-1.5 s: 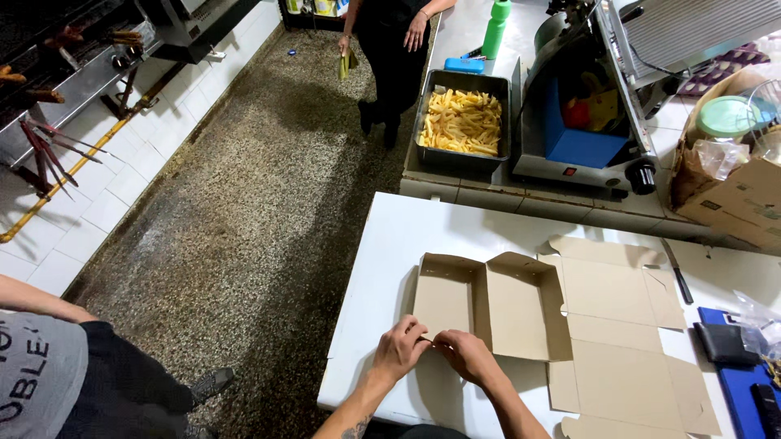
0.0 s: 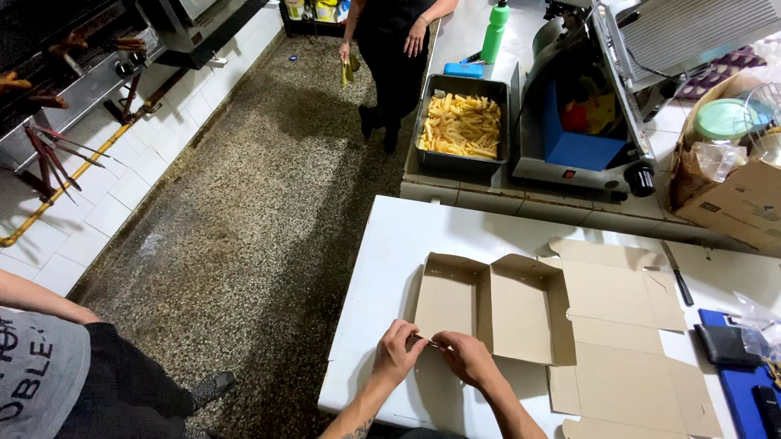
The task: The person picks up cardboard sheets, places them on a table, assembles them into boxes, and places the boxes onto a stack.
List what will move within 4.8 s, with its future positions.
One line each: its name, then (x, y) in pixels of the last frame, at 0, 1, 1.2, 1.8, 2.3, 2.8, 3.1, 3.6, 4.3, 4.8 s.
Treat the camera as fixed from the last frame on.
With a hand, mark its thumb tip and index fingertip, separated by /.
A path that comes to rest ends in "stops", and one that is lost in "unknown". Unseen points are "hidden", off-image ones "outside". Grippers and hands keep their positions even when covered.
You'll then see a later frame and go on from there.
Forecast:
brown cardboard box: (491, 310) (486, 314) (488, 313) (487, 309) (486, 307) (483, 304) (474, 304) (466, 341) (466, 352) (469, 352)
left hand: (425, 341)/(417, 334) (440, 364)/(441, 344) (435, 354)/(443, 348) (441, 348)/(445, 341) (439, 347)/(453, 339) (482, 381)/(481, 363) (449, 259)/(432, 230) (397, 319)/(424, 297) (395, 332)/(432, 325) (433, 364)/(425, 335)
right hand: (449, 352)/(436, 345) (493, 393)/(486, 379) (485, 385)/(473, 365) (474, 351)/(469, 344) (468, 350)/(461, 340) (548, 320)/(542, 319) (529, 299)/(538, 280) (522, 361)/(516, 324) (535, 402)/(514, 359) (509, 383)/(531, 360)

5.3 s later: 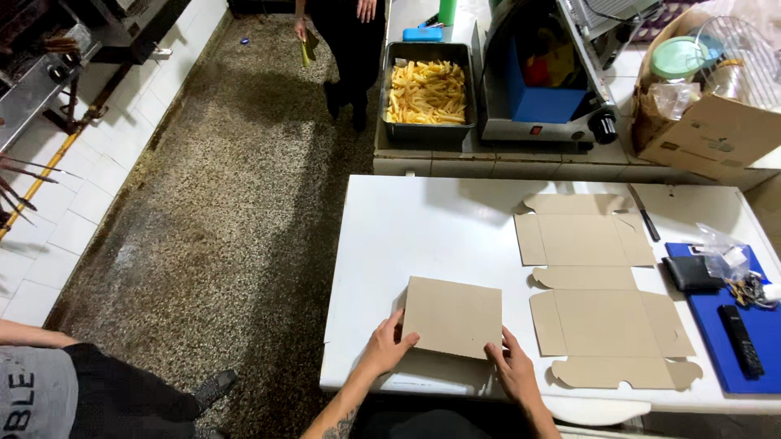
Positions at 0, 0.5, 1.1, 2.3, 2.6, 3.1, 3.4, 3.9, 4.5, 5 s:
brown cardboard box: (453, 317) (465, 326) (612, 370) outside outside outside outside hidden hidden hidden
brown cardboard box sheet: (593, 287) (593, 287) (593, 287) (593, 287) (593, 287) (593, 287) (593, 287) (611, 293) (557, 274) (473, 291)
left hand: (419, 334)/(405, 308) (410, 340)/(407, 308) (500, 309)/(522, 289) outside outside (555, 369)/(562, 362) (434, 344)/(437, 346) (406, 334)/(411, 336) (447, 340)/(444, 312) (465, 343)/(465, 340)
right hand: (490, 345)/(498, 325) (495, 378)/(515, 354) outside outside outside outside outside (554, 379)/(573, 363) (524, 371)/(518, 349) (520, 368)/(514, 358)

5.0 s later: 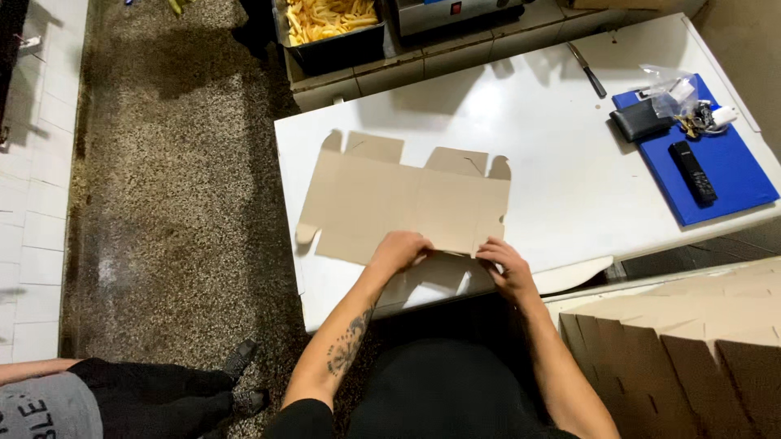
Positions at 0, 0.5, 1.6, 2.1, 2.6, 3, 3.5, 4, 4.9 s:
brown cardboard box sheet: (409, 205) (400, 203) (395, 211) (394, 214) (398, 217) (396, 215) (394, 206) (393, 206) (405, 194)
left hand: (428, 254)/(429, 252) (446, 246)/(452, 238) (453, 267)/(454, 257) (460, 205)/(475, 163) (461, 209)/(485, 180) (467, 199)/(472, 198) (467, 213)/(475, 207) (462, 222)/(477, 224) (392, 263)/(388, 230)
right hand: (482, 262)/(474, 254) (479, 243)/(474, 239) (494, 211)/(510, 202) (502, 192)/(503, 194) (506, 213)/(509, 189) (495, 217)/(491, 210) (487, 221)/(485, 219) (480, 228)/(481, 226) (492, 183)/(491, 173)

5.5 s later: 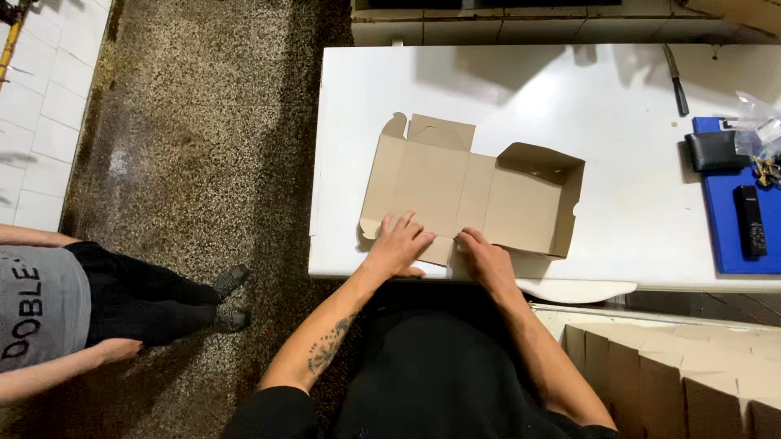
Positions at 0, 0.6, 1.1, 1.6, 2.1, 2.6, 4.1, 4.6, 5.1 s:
brown cardboard box sheet: (470, 195) (472, 190) (470, 183) (465, 182) (459, 181) (459, 185) (456, 151) (468, 163) (476, 160)
left hand: (422, 276)/(434, 237) (435, 275)/(442, 230) (432, 226)/(435, 221) (434, 232)/(447, 223) (436, 232)/(447, 224) (364, 246)/(383, 230) (377, 224)/(395, 202) (437, 265)/(436, 250) (445, 238)/(460, 225)
right hand: (471, 254)/(458, 238) (488, 236)/(481, 230) (486, 232)/(479, 224) (470, 228)/(465, 226) (463, 236)/(456, 230) (435, 236)/(432, 232) (507, 194)/(499, 182) (443, 257)/(439, 243) (502, 257)/(497, 252)

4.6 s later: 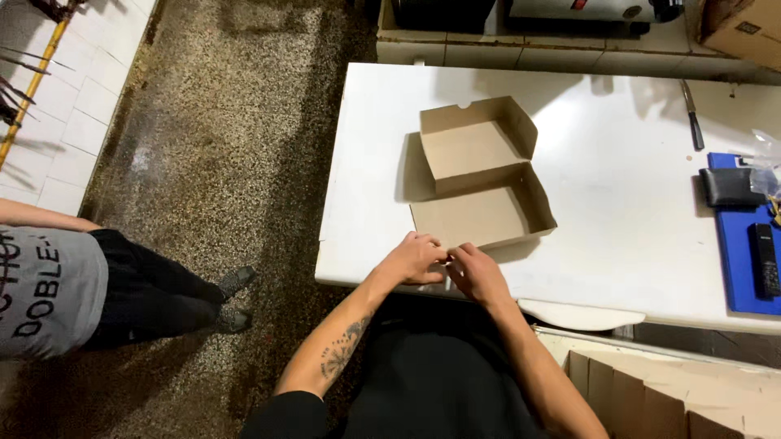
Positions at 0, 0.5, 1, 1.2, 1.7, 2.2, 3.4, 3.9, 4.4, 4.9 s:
brown cardboard box sheet: (480, 180) (487, 178) (499, 184) (504, 185) (500, 186) (497, 194) (481, 177) (481, 178) (492, 176) (492, 179)
left hand: (442, 279)/(443, 263) (452, 253)/(468, 240) (499, 238)/(505, 239) (507, 238)/(520, 241) (506, 241)/(534, 252) (481, 215)/(482, 206) (439, 197)/(428, 190) (428, 186)/(400, 150) (429, 205)/(417, 202) (427, 214)/(438, 199)
right hand: (448, 271)/(446, 257) (508, 276)/(503, 270) (529, 269)/(530, 267) (543, 264)/(547, 265) (537, 261)/(538, 260) (523, 271)/(540, 259) (487, 254)/(491, 260) (520, 249)/(528, 245) (442, 245)/(447, 223) (454, 218)/(449, 214)

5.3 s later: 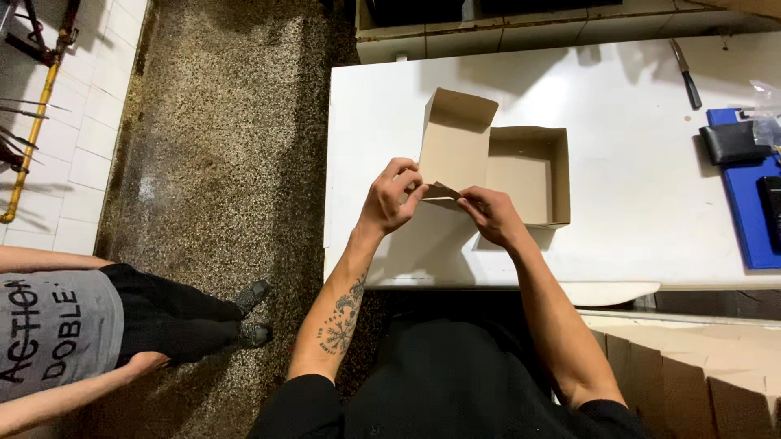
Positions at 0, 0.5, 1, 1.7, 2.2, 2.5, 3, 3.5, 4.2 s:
brown cardboard box sheet: (491, 162) (495, 163) (495, 160) (463, 154) (465, 178) (463, 183) (469, 184) (471, 185) (468, 194)
left hand: (425, 184)/(416, 188) (440, 191)/(434, 194) (438, 188)/(434, 173) (405, 155)/(412, 110) (408, 189)/(421, 141) (408, 205)/(411, 154) (408, 211)/(409, 160) (429, 192)/(410, 170) (427, 198)/(416, 192)
right hand: (461, 203)/(455, 200) (460, 202)/(457, 199) (463, 200)/(459, 197) (532, 185)/(547, 166) (529, 171)/(534, 130) (521, 198)/(526, 160) (522, 213)/(532, 166) (537, 213)/(539, 187) (518, 202)/(517, 200)

